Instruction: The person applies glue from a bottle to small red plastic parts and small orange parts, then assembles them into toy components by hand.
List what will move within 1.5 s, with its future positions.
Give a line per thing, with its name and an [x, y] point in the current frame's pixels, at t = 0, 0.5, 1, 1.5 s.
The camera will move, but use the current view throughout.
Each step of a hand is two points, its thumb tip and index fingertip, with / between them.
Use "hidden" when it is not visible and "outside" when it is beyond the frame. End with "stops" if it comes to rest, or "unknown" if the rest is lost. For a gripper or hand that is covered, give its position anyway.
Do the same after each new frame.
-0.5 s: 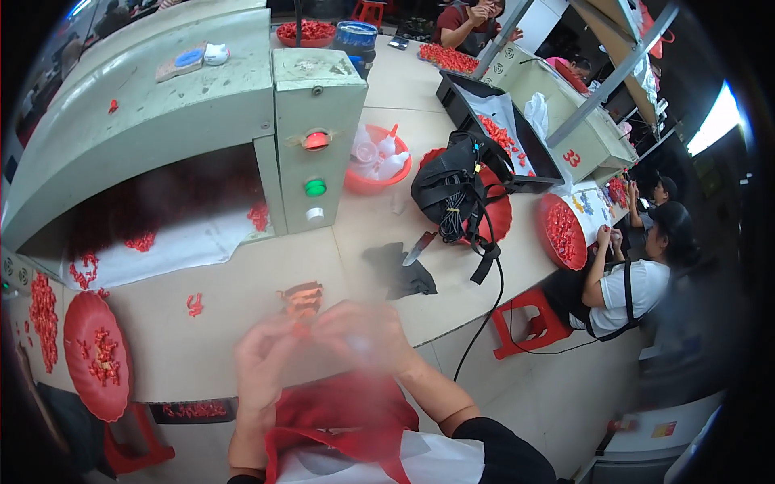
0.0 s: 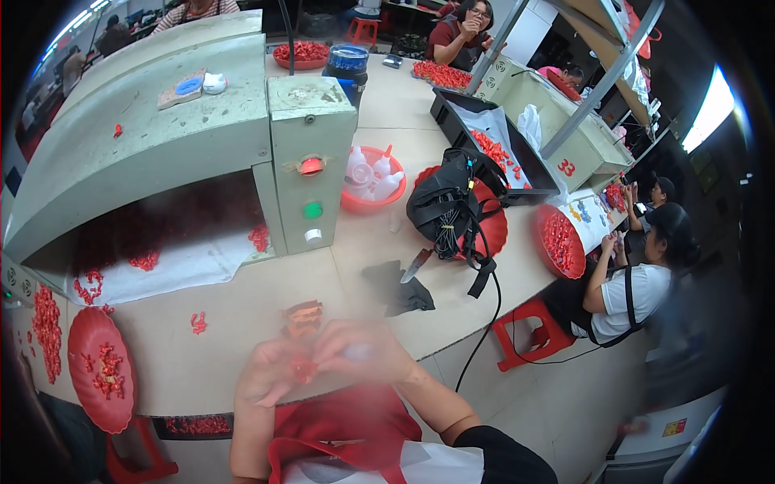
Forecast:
small translucent glue bottle: [356, 353] [354, 354] [355, 352] [345, 329]
left hand: [288, 367]/[302, 352] [286, 377]/[305, 364] [288, 381]/[311, 367] [278, 367]/[290, 348]
right hand: [325, 366]/[322, 360] [325, 375]/[323, 365] [329, 374]/[332, 362] [321, 343]/[323, 331]

